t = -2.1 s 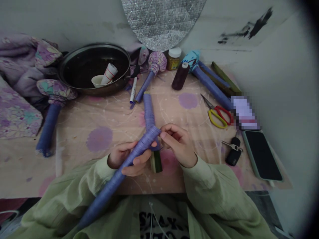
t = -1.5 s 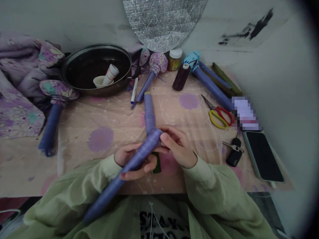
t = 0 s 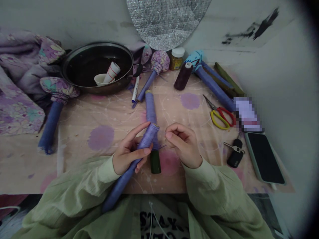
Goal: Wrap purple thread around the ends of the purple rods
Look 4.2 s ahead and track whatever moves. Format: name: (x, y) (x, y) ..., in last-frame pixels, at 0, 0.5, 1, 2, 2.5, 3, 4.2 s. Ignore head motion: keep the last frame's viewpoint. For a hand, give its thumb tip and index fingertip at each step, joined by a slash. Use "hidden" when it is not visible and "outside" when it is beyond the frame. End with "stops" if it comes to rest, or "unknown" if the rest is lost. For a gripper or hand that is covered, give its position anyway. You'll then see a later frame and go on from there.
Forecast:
long rod fully wrapped in purple thread: (131, 169) (128, 172) (123, 176) (120, 175) (120, 177) (134, 170) (125, 175)
left hand: (149, 151)/(149, 122) (146, 149)/(149, 123) (142, 146)/(151, 134) (137, 146)/(152, 152) (138, 146)/(147, 166) (152, 153)/(151, 143) (141, 140)/(153, 142)
right hand: (165, 133)/(166, 137) (165, 131)/(165, 136) (162, 133)/(163, 138) (159, 137)/(162, 139) (158, 146)/(148, 136) (159, 138)/(156, 133) (160, 134)/(161, 138)

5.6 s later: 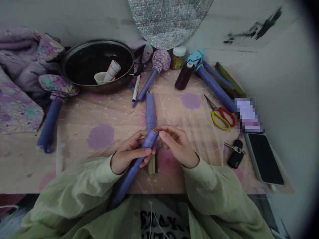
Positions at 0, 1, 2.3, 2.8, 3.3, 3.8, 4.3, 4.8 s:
left hand: (153, 151)/(154, 139) (148, 147)/(152, 141) (143, 142)/(152, 131) (144, 145)/(148, 127) (148, 148)/(153, 131) (149, 150)/(152, 132) (150, 153)/(152, 134) (146, 154)/(150, 134)
right hand: (158, 133)/(155, 133) (158, 136)/(161, 139) (158, 137)/(160, 142) (157, 140)/(159, 141) (157, 141)/(154, 137) (158, 141)/(156, 140) (159, 144)/(155, 144) (159, 142)/(157, 142)

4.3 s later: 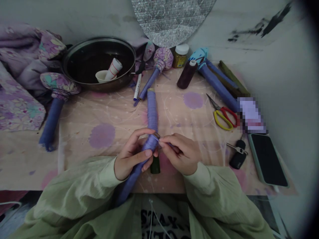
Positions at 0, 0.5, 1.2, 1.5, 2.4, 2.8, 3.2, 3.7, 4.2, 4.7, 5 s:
long rod fully wrapped in purple thread: (136, 169) (135, 170) (134, 169) (135, 169) (133, 175) (134, 173) (134, 173) (134, 173) (135, 172) (134, 175) (134, 175)
left hand: (151, 153)/(154, 134) (148, 154)/(151, 133) (148, 155)/(152, 135) (150, 156)/(154, 136) (154, 160)/(157, 137) (152, 158)/(155, 136) (153, 158)/(155, 136) (151, 158)/(152, 136) (152, 159)/(152, 138) (154, 161)/(153, 139) (157, 162)/(156, 140)
right hand: (161, 144)/(156, 144) (161, 141)/(159, 142) (160, 144)/(158, 144) (162, 142)/(161, 140) (180, 123)/(178, 128) (164, 137)/(159, 128) (161, 139)/(158, 140) (162, 138)/(159, 141) (162, 144)/(159, 145) (158, 146)/(161, 147) (169, 142)/(165, 138)

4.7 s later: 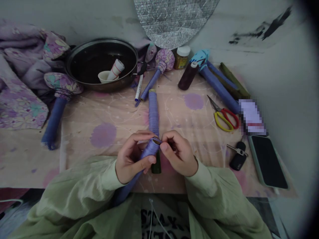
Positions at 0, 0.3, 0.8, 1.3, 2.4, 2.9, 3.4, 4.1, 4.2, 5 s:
long rod fully wrapped in purple thread: (136, 174) (136, 174) (135, 174) (136, 173) (131, 175) (129, 182) (129, 185) (133, 192) stops
left hand: (155, 160)/(155, 139) (158, 161)/(157, 140) (159, 157)/(156, 135) (158, 161)/(155, 135) (157, 159)/(154, 132) (158, 167)/(155, 137) (157, 166)/(155, 138) (162, 179)/(156, 143) (162, 178)/(156, 144) (158, 177)/(158, 152)
right hand: (159, 146)/(162, 147) (170, 142)/(167, 138) (161, 174)/(156, 175) (162, 142)/(159, 142) (155, 147)/(162, 150) (164, 144)/(161, 147) (160, 154)/(158, 154) (166, 147)/(163, 148) (167, 145)/(165, 150) (157, 168)/(165, 165)

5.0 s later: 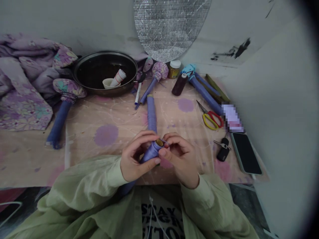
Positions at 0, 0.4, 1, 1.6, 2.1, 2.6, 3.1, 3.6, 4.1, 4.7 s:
long rod fully wrapped in purple thread: (140, 169) (140, 168) (141, 167) (148, 160) (147, 137) (130, 146) (126, 152) (127, 159) (125, 165) (126, 164)
left hand: (159, 160)/(160, 139) (160, 161)/(159, 139) (158, 158)/(159, 139) (165, 155)/(163, 137) unknown
right hand: (159, 151)/(164, 149) (160, 149)/(162, 150) (157, 148)/(162, 151) (160, 151)/(165, 148) (143, 138)/(167, 132) (135, 142)/(145, 135) (133, 145)/(144, 138) (121, 157)/(132, 147) (117, 162)/(126, 158) (123, 155)/(133, 150)

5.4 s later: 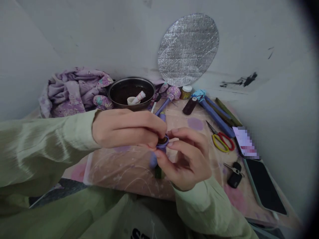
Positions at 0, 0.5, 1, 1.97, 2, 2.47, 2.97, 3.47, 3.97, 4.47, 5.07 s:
long rod fully wrapped in purple thread: (157, 153) (157, 151) (158, 153) (159, 151) (159, 151) (159, 151) (159, 149) (164, 145) (162, 144) stops
left hand: (154, 137)/(158, 150) (164, 140)/(164, 138) (162, 144)/(164, 142) (167, 161)/(165, 148) (167, 159)/(165, 148) (157, 149)/(152, 156) (162, 150)/(164, 125) (169, 145)/(171, 125) (164, 137)/(172, 127) (159, 134)/(169, 129) (163, 141)/(173, 127)
right hand: (158, 149)/(167, 146) (158, 147)/(169, 145) (160, 148)/(172, 134) (164, 149)/(170, 139) (165, 148)/(170, 139) (165, 147)/(174, 135) unknown

